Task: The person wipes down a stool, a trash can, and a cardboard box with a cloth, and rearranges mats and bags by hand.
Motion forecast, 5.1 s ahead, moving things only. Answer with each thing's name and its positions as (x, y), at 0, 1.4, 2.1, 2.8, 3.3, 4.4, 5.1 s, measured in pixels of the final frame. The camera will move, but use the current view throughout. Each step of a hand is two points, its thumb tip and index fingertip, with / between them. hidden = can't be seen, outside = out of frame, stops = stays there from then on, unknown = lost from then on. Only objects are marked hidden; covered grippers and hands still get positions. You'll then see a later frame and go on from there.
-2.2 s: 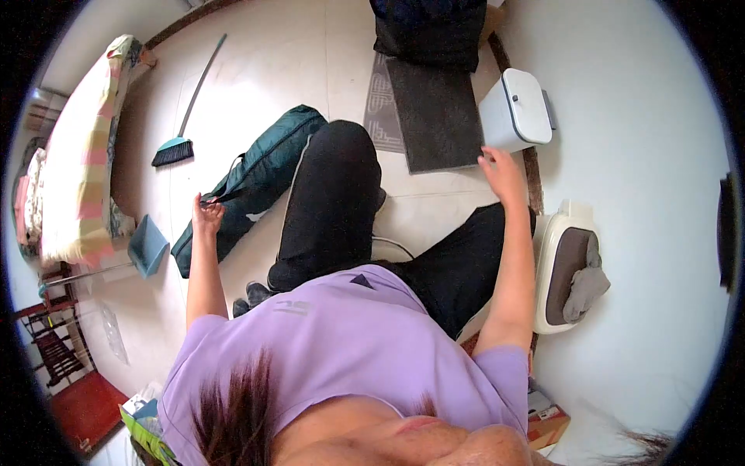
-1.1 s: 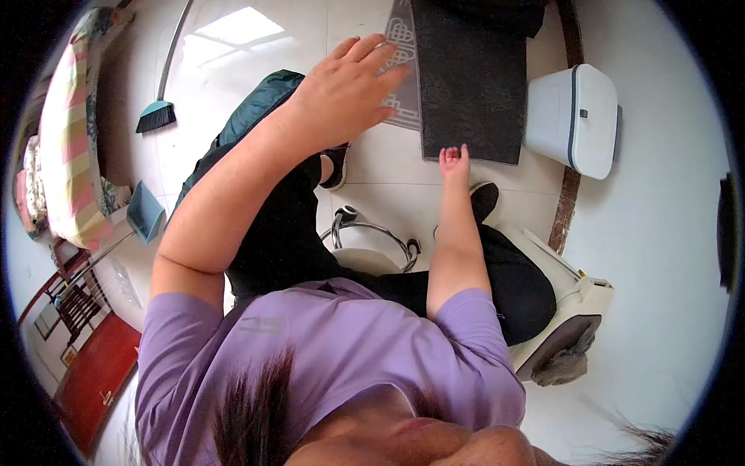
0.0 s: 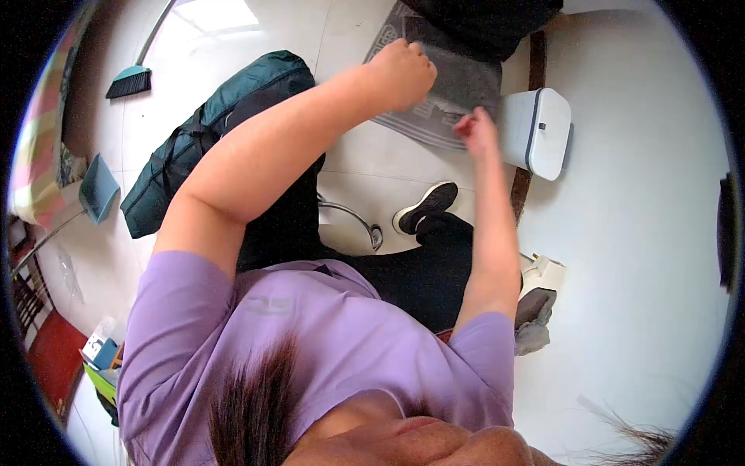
gray patterned floor mat: (440, 87) (444, 117) (470, 159) (484, 128) (487, 128) (471, 140) (463, 143)
white fluffy pad: hidden (448, 109) (448, 109) (451, 87) (469, 81) (436, 102) hidden
left hand: (416, 98)/(421, 71) (458, 104)/(470, 73) (425, 122)/(429, 100) (421, 137)/(438, 116) (425, 76)/(432, 71) (383, 116)/(377, 113) (424, 191)/(428, 157)
right hand: (482, 108)/(470, 117) (478, 142)/(496, 147) (504, 223)/(509, 215) (510, 212)/(510, 215) (512, 213)/(514, 215) (530, 219)/(528, 223) (401, 175)/(431, 140)

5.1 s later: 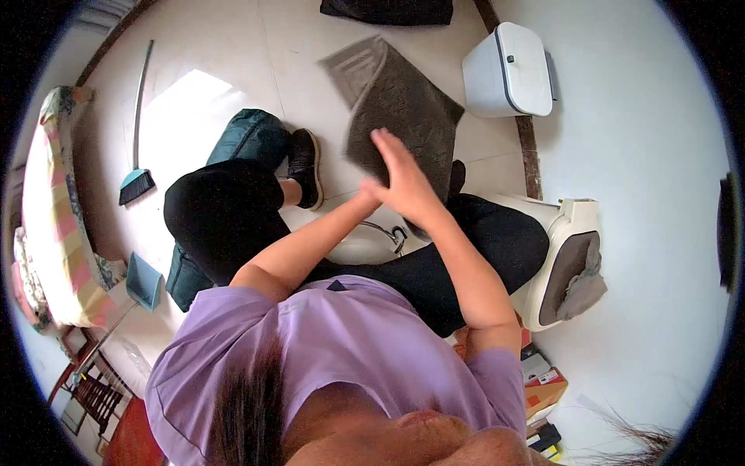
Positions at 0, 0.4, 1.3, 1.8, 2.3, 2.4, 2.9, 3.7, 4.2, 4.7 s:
gray patterned floor mat: (402, 122) (373, 146) (373, 139) (345, 133) (154, 254) (147, 275) (204, 236) (198, 236) (191, 237) (187, 238)
white lidded trash can: (508, 72) (508, 72) (508, 72) (508, 72) (508, 72) (508, 72) (508, 72) (508, 72) (521, 79) (516, 75)
left hand: (406, 182)/(399, 149) (363, 165)/(367, 158) (349, 176)/(356, 171) (237, 103)/(264, 93) (66, 251)/(61, 226) (80, 293)/(70, 272) (201, 283)/(190, 282) (195, 288)/(194, 292) (168, 269)/(153, 271) (350, 90)/(354, 27)
right hand: (364, 180)/(379, 134) (415, 170)/(434, 161) (422, 172)/(439, 174) (425, 143)/(465, 127) (110, 171)/(164, 66) (106, 243)/(144, 142) (209, 229)/(198, 190) (511, 129)/(517, 119) (516, 121)/(530, 116) (524, 100)/(523, 104)

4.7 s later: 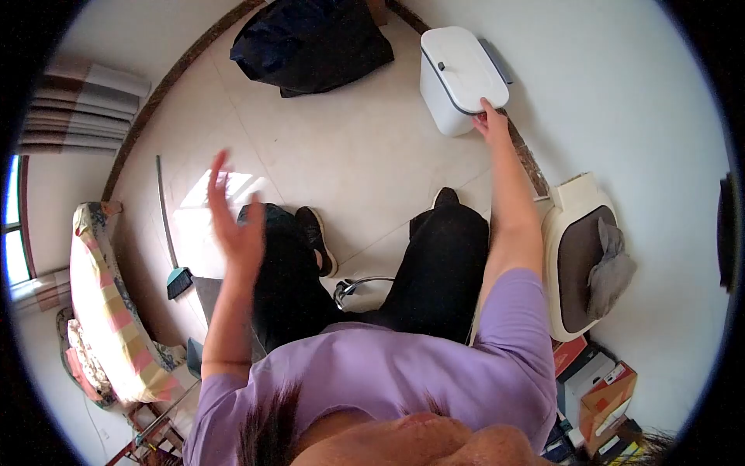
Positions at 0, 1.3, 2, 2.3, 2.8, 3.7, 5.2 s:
white lidded trash can: (462, 79) (419, 133) (393, 146) (369, 174) (358, 173) (362, 163) (344, 172)
gray cleaning cloth: (610, 270) (611, 263) (615, 264) (391, 203) (349, 157) (337, 189) (358, 222)
left hand: (253, 196)/(222, 159) (413, 172)/(385, 171) (375, 163)/(360, 151) (343, 185)/(335, 170) (326, 185)/(324, 180) (317, 183)/(321, 180) (319, 175)/(299, 174)
right hand: (477, 101)/(482, 106) (606, 267)/(633, 260) (628, 268)/(643, 261) (394, 239)/(405, 200) (349, 164)/(340, 143) (337, 214)/(326, 196) (372, 234)/(371, 216)

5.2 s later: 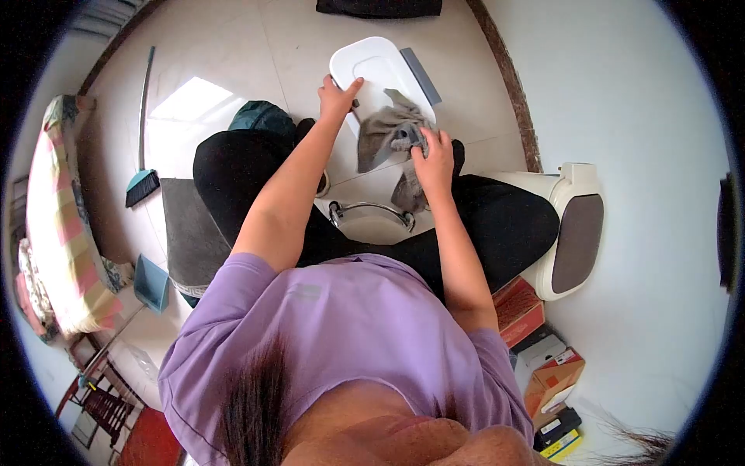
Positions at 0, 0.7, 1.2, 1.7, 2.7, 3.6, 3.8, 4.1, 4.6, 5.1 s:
white lidded trash can: (380, 91) (371, 91) (338, 106) (345, 122) (374, 114) (333, 175) (337, 164) (381, 167) (404, 174) (394, 112)
gray cleaning cloth: (391, 137) (368, 122) (415, 137) (384, 134) (454, 116) (422, 112) (404, 161) (439, 116) (448, 116) (531, 104)
left hand: (362, 82)/(332, 79) (349, 94)/(325, 94) (291, 91)/(292, 97) (295, 92)/(301, 103) (374, 127)/(361, 114) (374, 218)/(353, 205) (374, 210)/(355, 197) (381, 211)/(373, 195) (381, 201)/(374, 186) (243, 63)/(261, 72)
right hand: (411, 149)/(415, 133) (373, 147)/(377, 127) (416, 139)/(428, 132) (389, 127)/(397, 107) (454, 133)/(459, 99) (430, 118)/(420, 90) (421, 185)/(403, 153) (447, 125)/(446, 98) (449, 130)/(446, 112) (546, 127)/(546, 119)

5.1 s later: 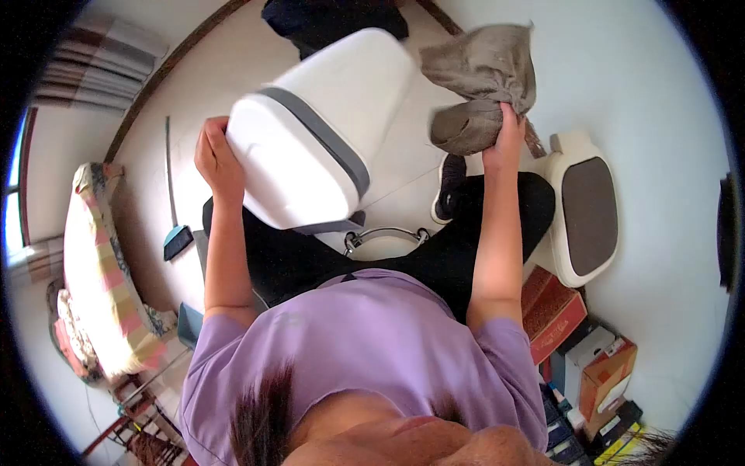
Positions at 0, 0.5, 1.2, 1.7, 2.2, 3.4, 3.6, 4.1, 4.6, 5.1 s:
white lidded trash can: (320, 128) (332, 91) (418, 93) (492, 120) (508, 129) (525, 106) stops
gray cleaning cloth: (481, 84) (359, 190) (440, 189) (442, 177) (443, 165) (374, 91) (368, 91) (512, 105) (510, 108) (510, 86)
left hand: (214, 122)/(233, 126) (205, 107)/(231, 94) (364, 51)/(363, 63) (465, 85)/(461, 95) (497, 103)/(484, 104) (354, 97)/(371, 81) (333, 112)/(341, 84) (253, 67)/(262, 55) (196, 105)/(194, 98) (292, 10)/(277, 11)
right hand: (499, 99)/(504, 94) (360, 161)/(351, 157) (438, 214)/(443, 180) (438, 206)/(442, 176) (438, 181)/(445, 163) (369, 81)/(389, 56) (386, 58)/(396, 40) (506, 118)/(521, 104) (511, 113)/(524, 110) (358, 6)/(359, 1)

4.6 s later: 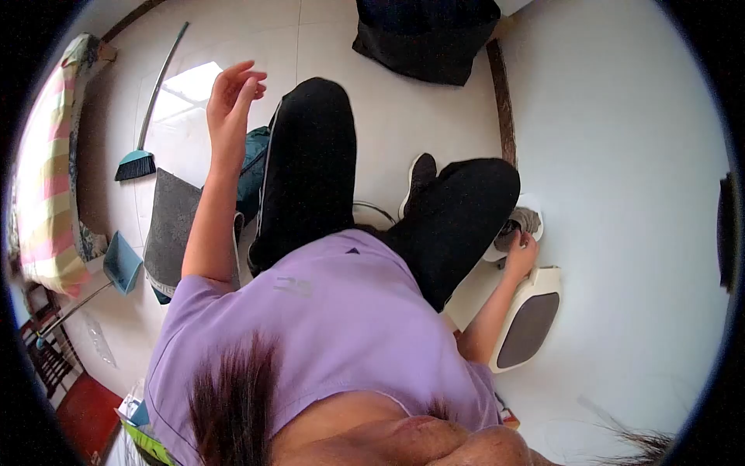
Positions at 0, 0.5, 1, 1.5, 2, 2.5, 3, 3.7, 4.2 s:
gray cleaning cloth: (519, 225) (533, 213) stops
dark blue tote bag: (424, 37) (424, 37) (425, 12) (415, 21) (410, 16) (416, 28) (434, 51) (481, 73) (543, 108)
left hand: (256, 79)/(256, 62) (394, 5)/outside (411, 69)/(410, 63) (398, 93)/(397, 90) (412, 97)/(410, 94) (391, 52)/(398, 48) (402, 54)/(427, 36) (458, 51)/(466, 39) (561, 113)/(570, 96)
right hand: (518, 231)/(529, 232) (477, 75)/(480, 67) (451, 59)/(458, 38) (440, 64)/(430, 47) (423, 25)/(427, 7) (432, 13)/(433, 22) (408, 69)/(418, 47) (458, 51)/(470, 32) (555, 109)/(574, 95)

